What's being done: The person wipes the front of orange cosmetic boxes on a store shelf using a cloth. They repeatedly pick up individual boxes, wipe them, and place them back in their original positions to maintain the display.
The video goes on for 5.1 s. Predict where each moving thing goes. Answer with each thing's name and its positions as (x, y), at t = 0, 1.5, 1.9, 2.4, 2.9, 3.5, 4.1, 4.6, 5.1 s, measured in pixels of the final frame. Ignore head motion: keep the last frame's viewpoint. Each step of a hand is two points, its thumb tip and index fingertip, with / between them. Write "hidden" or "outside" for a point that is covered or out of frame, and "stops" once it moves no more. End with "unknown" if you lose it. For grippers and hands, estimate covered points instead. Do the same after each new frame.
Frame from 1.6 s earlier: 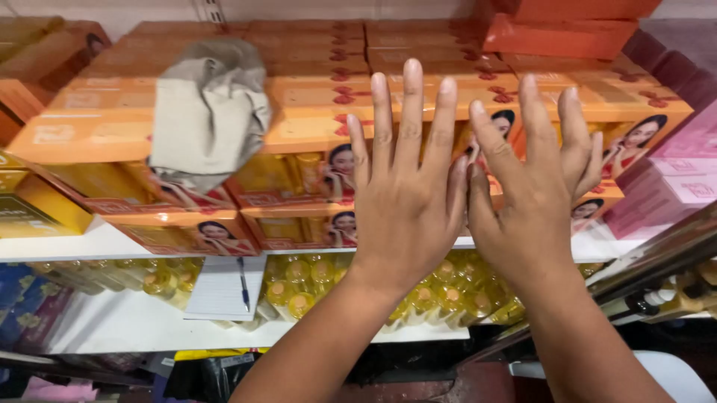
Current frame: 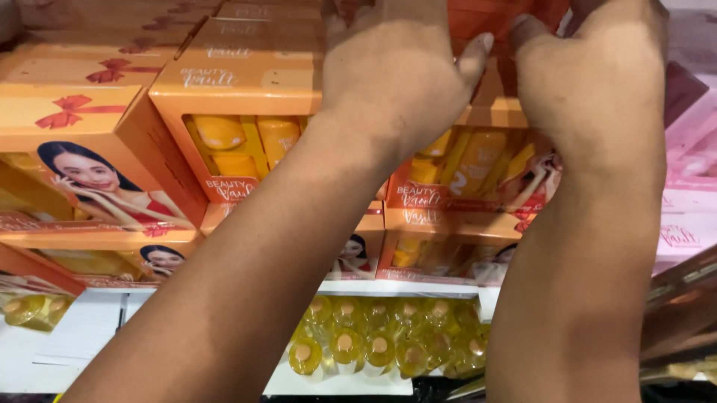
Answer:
orange Beauty Vault box: (493, 22) (493, 22) (476, 5) (430, 7) (288, 62) (214, 95) (278, 68) stops
left hand: (483, 36)/outside outside outside outside (39, 26)/outside outside outside outside outside
right hand: (521, 28)/outside outside outside outside (218, 39)/outside (4, 52)/outside outside outside outside

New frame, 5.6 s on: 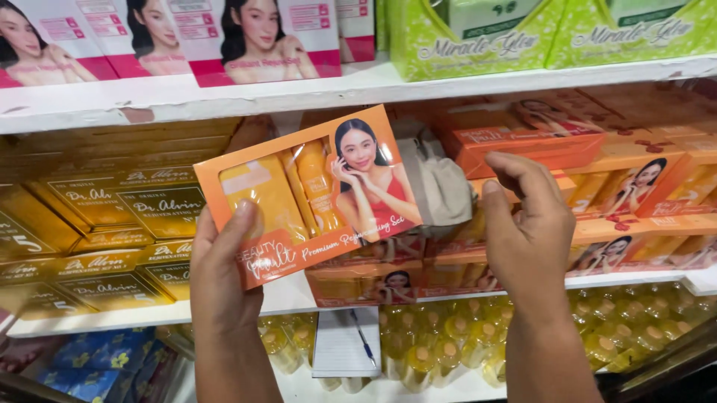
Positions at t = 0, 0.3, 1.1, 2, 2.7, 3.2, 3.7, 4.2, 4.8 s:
orange Beauty Vault box: (308, 195) (283, 204) (309, 233) (397, 249) (426, 212) (534, 159) (418, 218) (401, 205) (363, 225)
beige cloth: (435, 181) (408, 167) (404, 191) (435, 195) (527, 238) (527, 265) (452, 267) (447, 218) (421, 193)
left hand: (245, 206)/(244, 183) (216, 210)/(218, 197) (229, 223)/(250, 220) (346, 247)/(338, 215) (335, 254)/(335, 216) (396, 227)/(380, 196) (353, 230)/(351, 194) (346, 252)/(343, 192) (308, 272)/(313, 205)
right hand: (484, 186)/(491, 158) (388, 174)/(405, 132) (388, 242)/(387, 181) (429, 182)/(438, 159) (548, 242)/(541, 205) (494, 240)/(604, 229) (423, 298)/(473, 292) (439, 274)/(457, 221) (396, 238)/(403, 176)

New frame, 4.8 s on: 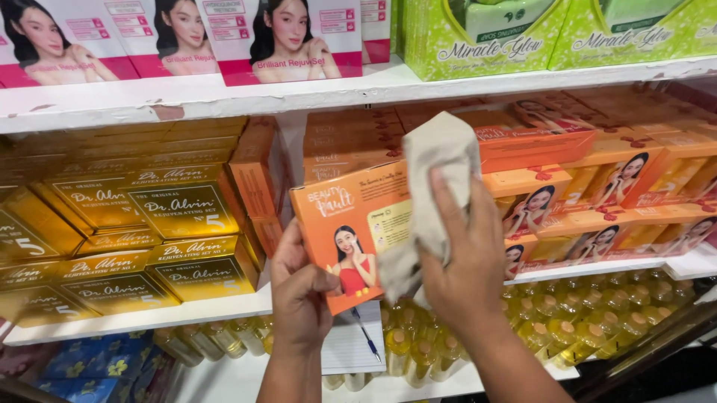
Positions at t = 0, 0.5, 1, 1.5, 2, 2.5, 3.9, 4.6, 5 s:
orange Beauty Vault box: (381, 229) (350, 226) (280, 207) (259, 207) (267, 200) (284, 228) (290, 252) (289, 228) (289, 228)
beige cloth: (435, 196) (429, 201) (432, 172) (392, 158) (413, 172) stops
left hand: (328, 279)/(328, 210) (296, 277)/(298, 208) (217, 269)/(223, 207) (176, 258)/(200, 203) (182, 240)/(221, 187) (217, 209)/(222, 192) (274, 243)/(281, 239) (277, 251)/(284, 244) (277, 257)/(285, 245)
right hand: (414, 242)/(425, 180) (436, 220)/(442, 153) (434, 185)/(442, 143) (375, 173)/(392, 138) (325, 176)/(345, 128) (285, 229)/(315, 179) (268, 305)/(288, 268) (287, 291)/(292, 247) (291, 323)/(289, 281)

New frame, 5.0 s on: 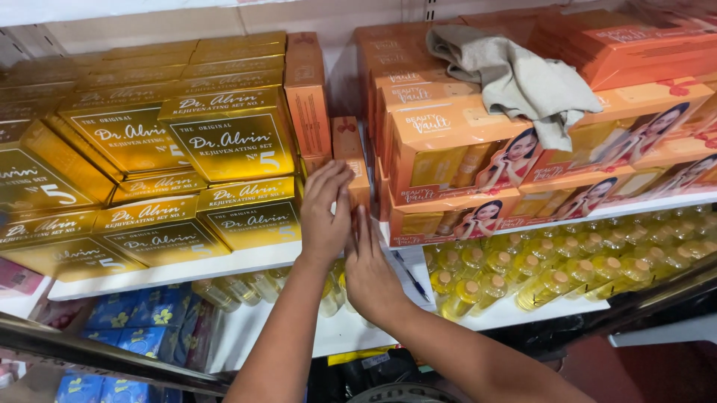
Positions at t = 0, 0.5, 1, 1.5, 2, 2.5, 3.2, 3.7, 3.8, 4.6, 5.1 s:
orange Beauty Vault box: (350, 154) (343, 145) (339, 138) (340, 133) (341, 142) stops
orange Beauty Vault box: (630, 45) (630, 45) (630, 45) (630, 45) (630, 45) (630, 45) (630, 45) (630, 45) (620, 25) (678, 15) (679, 50)
left hand: (342, 188)/(350, 174) (348, 202)/(342, 172) (344, 200)/(338, 161) (333, 198)/(329, 159) (325, 209)/(314, 163) (398, 193)/(372, 134) (648, 115)/(688, 41) (687, 51)/outside (678, 52)/outside outside outside/(702, 57)
right hand: (358, 262)/(354, 216) (333, 256)/(343, 203) (312, 244)/(323, 194) (316, 237)/(339, 177) (347, 236)/(349, 183) (430, 204)/(455, 145) (645, 145)/(701, 76) (716, 60)/outside outside outside outside

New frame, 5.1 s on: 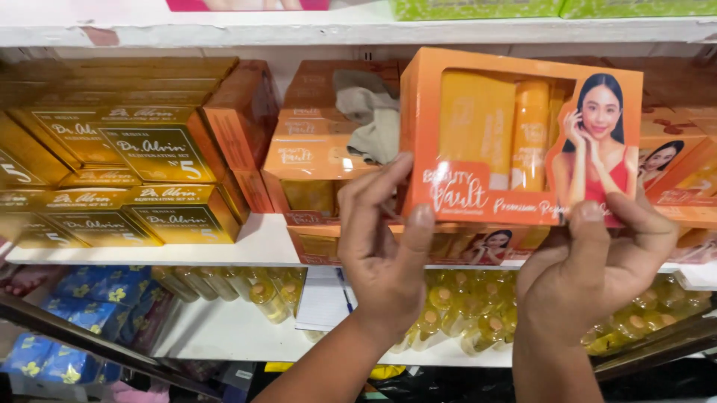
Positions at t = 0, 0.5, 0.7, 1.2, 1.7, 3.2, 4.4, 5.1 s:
orange Beauty Vault box: (524, 140) (328, 154) (272, 150) (255, 156) (380, 207) (389, 210) (471, 146) (447, 173)
beige cloth: (372, 114) (372, 114) (372, 114) (381, 120) (501, 183) (389, 164) (514, 232) (447, 173)
left hand: (424, 211)/(404, 168) (194, 170)/(222, 149) (128, 164)/(158, 148) (103, 174)/(144, 163) (239, 197)/(274, 195) (341, 224)/(343, 196) (374, 227)/(361, 189) (350, 221)/(343, 186)
right hand: (589, 204)/(614, 204) (411, 194)/(439, 171) (404, 127)/(425, 101) (386, 120)/(390, 107) (479, 192)/(497, 135) (384, 190)/(359, 153) (440, 257)/(490, 240) (383, 260)/(376, 217)

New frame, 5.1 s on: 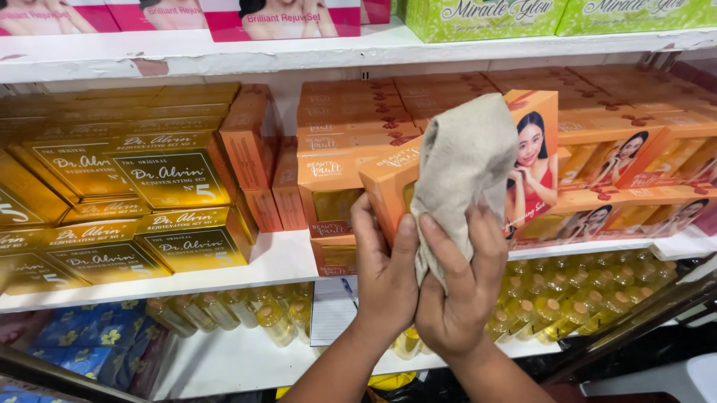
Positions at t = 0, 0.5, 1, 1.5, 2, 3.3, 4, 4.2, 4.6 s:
orange Beauty Vault box: (465, 174) (371, 182) (314, 177) (366, 173) (314, 185) (198, 175) (247, 141) (256, 130) (263, 119)
beige cloth: (465, 174) (557, 143) (462, 126) (484, 141) stops
left hand: (410, 221)/(391, 191) (279, 221)/(294, 199) (226, 225)/(238, 192) (288, 201)/(297, 182) (243, 216)/(249, 196) (241, 248)/(185, 228) (259, 210)/(228, 175) (254, 199)/(235, 167) (260, 195)/(246, 176)
right hand: (447, 254)/(443, 213) (539, 168)/(556, 133) (485, 139)/(468, 115) (484, 146)/(476, 122) (349, 216)/(358, 169) (168, 260)/(215, 189) (231, 179)/(264, 151) (241, 161)/(271, 137) (247, 146)/(274, 126)

